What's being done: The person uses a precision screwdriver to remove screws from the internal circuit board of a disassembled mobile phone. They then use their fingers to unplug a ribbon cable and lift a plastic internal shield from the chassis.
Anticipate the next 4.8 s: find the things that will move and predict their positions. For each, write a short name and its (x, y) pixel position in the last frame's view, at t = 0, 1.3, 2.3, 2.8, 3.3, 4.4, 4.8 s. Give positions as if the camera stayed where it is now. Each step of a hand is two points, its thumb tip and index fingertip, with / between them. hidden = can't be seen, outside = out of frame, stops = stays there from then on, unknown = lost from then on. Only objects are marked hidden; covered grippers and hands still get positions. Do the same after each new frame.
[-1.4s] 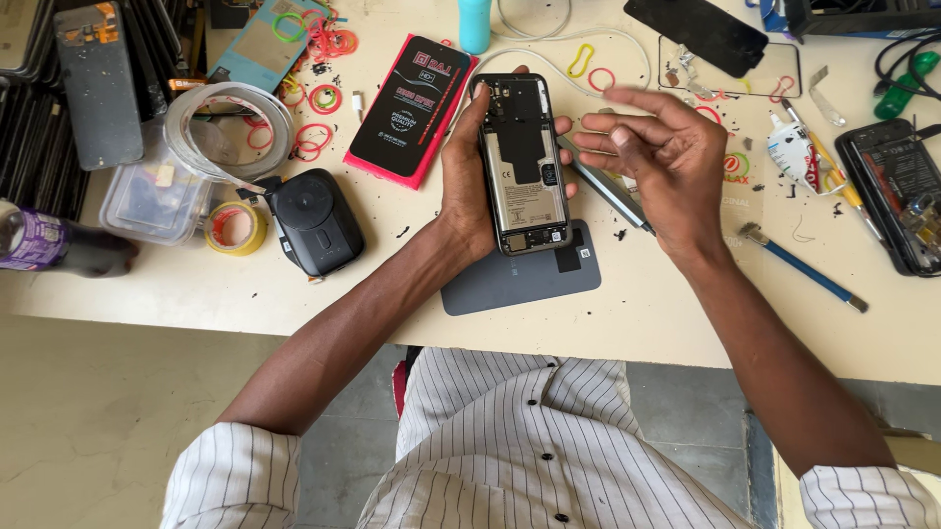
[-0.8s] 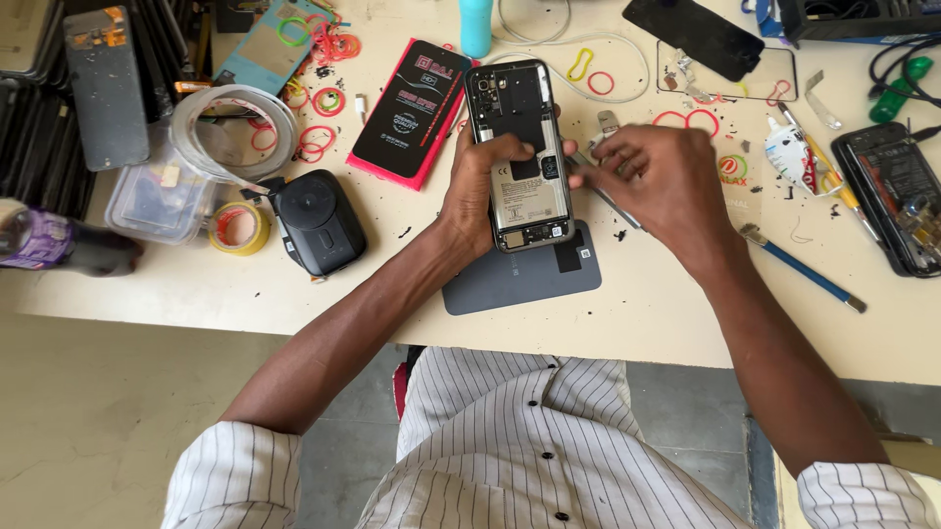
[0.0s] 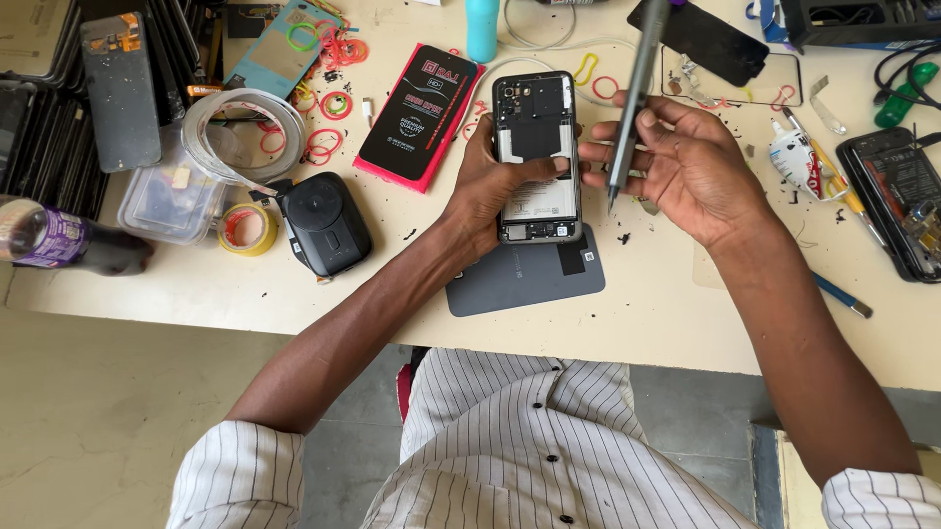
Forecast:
opened smartphone with exposed battery: (537, 159) (531, 162) (534, 164) (532, 167) (533, 167) (536, 178) (536, 178)
grey electric precision screwdriver: (637, 85) (717, 106) (718, 105) (716, 108) (718, 108) (710, 114) (713, 114)
left hand: (566, 170)/(534, 122) (569, 162)/(542, 133) (563, 154)/(540, 132) (571, 162)/(539, 133) (561, 145)/(541, 132) (575, 165)/(541, 126) (569, 153)/(540, 129)
right hand: (643, 116)/(617, 102) (663, 119)/(687, 102) (663, 119)/(685, 104) (661, 122)/(685, 104) stops

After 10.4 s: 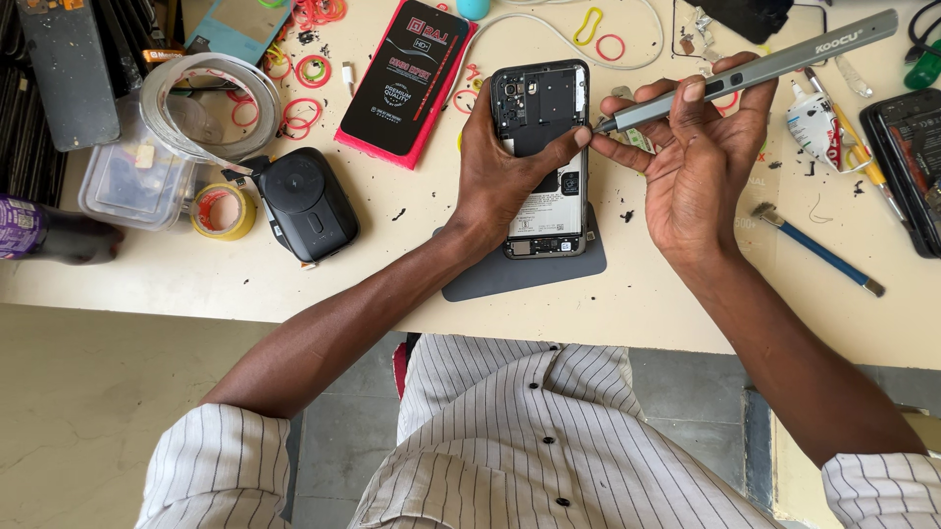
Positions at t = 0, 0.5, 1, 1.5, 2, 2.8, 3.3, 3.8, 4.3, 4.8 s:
grey electric precision screwdriver: (744, 75) (742, 77) (739, 77) (738, 79) (735, 82) (739, 82) (735, 81) (730, 86) (728, 88) (719, 94)
left hand: (585, 139)/(542, 95) (583, 136)/(546, 103) (586, 138)/(548, 99) (584, 134)/(549, 103) (579, 119)/(548, 96) (585, 127)/(553, 102) (583, 124)/(551, 101) (583, 144)/(543, 95) (585, 133)/(537, 93) (572, 126)/(535, 88)

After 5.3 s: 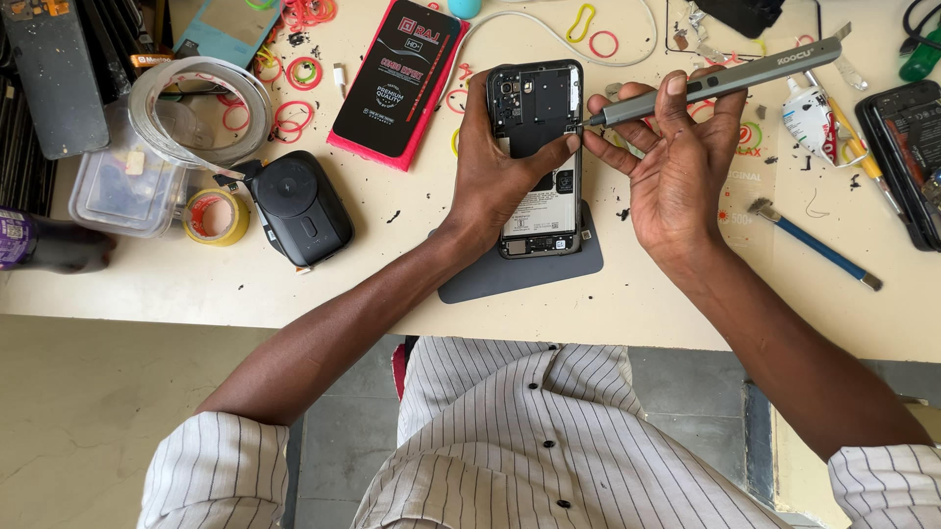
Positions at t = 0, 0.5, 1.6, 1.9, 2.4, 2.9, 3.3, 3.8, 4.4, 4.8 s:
opened smartphone with exposed battery: (537, 159) (541, 163) (541, 168) (541, 168) (549, 172) (552, 179) (551, 184) (551, 185) (543, 193) (536, 186)
grey electric precision screwdriver: (713, 85) (714, 84) (714, 82) (711, 85) (718, 81) (723, 78) (723, 77) (724, 78) (728, 71) (727, 70)
left hand: (576, 145)/(526, 87) (583, 144)/(542, 99) (582, 132)/(536, 106) (576, 119)/(537, 107) (567, 139)/(556, 102) (561, 152)/(571, 74) (533, 101)/(570, 84) (511, 82)/(576, 87) (507, 61)/(591, 96) (515, 91)/(587, 96)
right hand: (677, 82)/(697, 66) (677, 82)/(697, 61) (676, 81)/(695, 64) (675, 81)/(690, 68) (684, 75)/(702, 65) (687, 74)/(702, 64) stops

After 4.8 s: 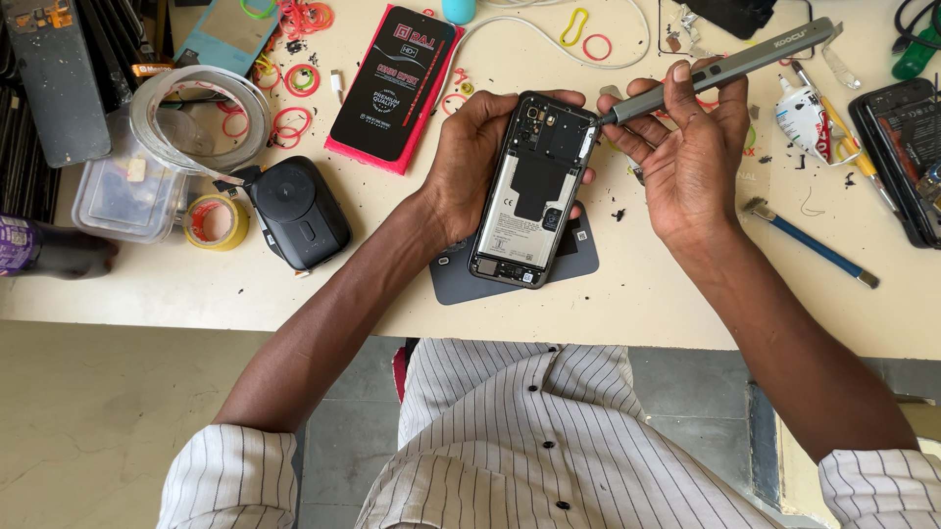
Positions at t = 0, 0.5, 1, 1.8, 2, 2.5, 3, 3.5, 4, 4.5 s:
opened smartphone with exposed battery: (534, 190) (533, 194) (533, 194) (528, 188) (528, 191) (524, 192) (520, 193) (522, 195) (511, 203) (512, 214)
grey electric precision screwdriver: (718, 73) (719, 73) (717, 74) (714, 72) (715, 71) (709, 72) (707, 73) (688, 89) (684, 64) (697, 63)
left hand: (511, 97)/(582, 101) (513, 101)/(591, 106) (514, 100)/(592, 109) (515, 89)/(591, 101) (517, 89)/(599, 110) (524, 93)/(597, 119) (529, 94)/(587, 122) (533, 94)/(593, 124) (548, 142)/(552, 125) (573, 143)/(571, 136)
right hand: (679, 71)/(690, 67) (680, 72)/(691, 69) (682, 72)/(690, 71) (677, 72)/(687, 72) (675, 73)/(687, 69) (672, 72)/(681, 70) (668, 78)/(678, 74) (684, 68)/(668, 89) (642, 81)/(652, 71) (631, 90)/(655, 62)

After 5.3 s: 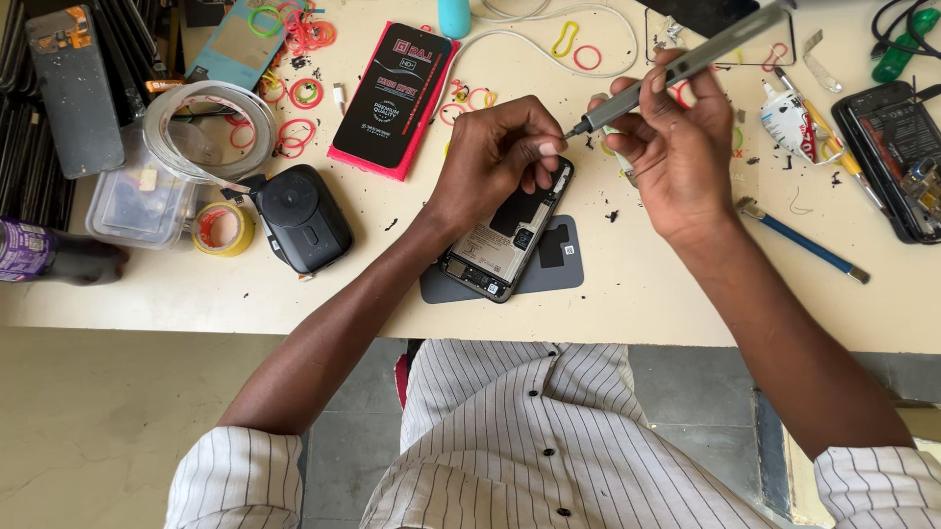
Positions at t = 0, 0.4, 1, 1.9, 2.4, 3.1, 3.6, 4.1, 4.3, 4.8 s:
grey electric precision screwdriver: (679, 69) (662, 79) (651, 83) (678, 77) (688, 71) (715, 68) (675, 75) (622, 97) (616, 117) (610, 101)
left hand: (553, 138)/(553, 150) (566, 146)/(564, 151) (568, 145)/(572, 147) (552, 148)/(562, 144) (544, 138)/(550, 138) (546, 138)/(553, 137) (515, 76)/(503, 117) (509, 72)/(494, 122) (518, 91)/(509, 104) (512, 78)/(499, 128)
right hand: (651, 79)/(658, 59) (660, 74)/(648, 72) (645, 78)/(635, 90) (661, 69)/(656, 75) (675, 61)/(669, 67) (711, 54)/(700, 59) (657, 73)/(654, 67) (612, 129)/(621, 98) (601, 149)/(619, 100) (624, 115)/(601, 107)

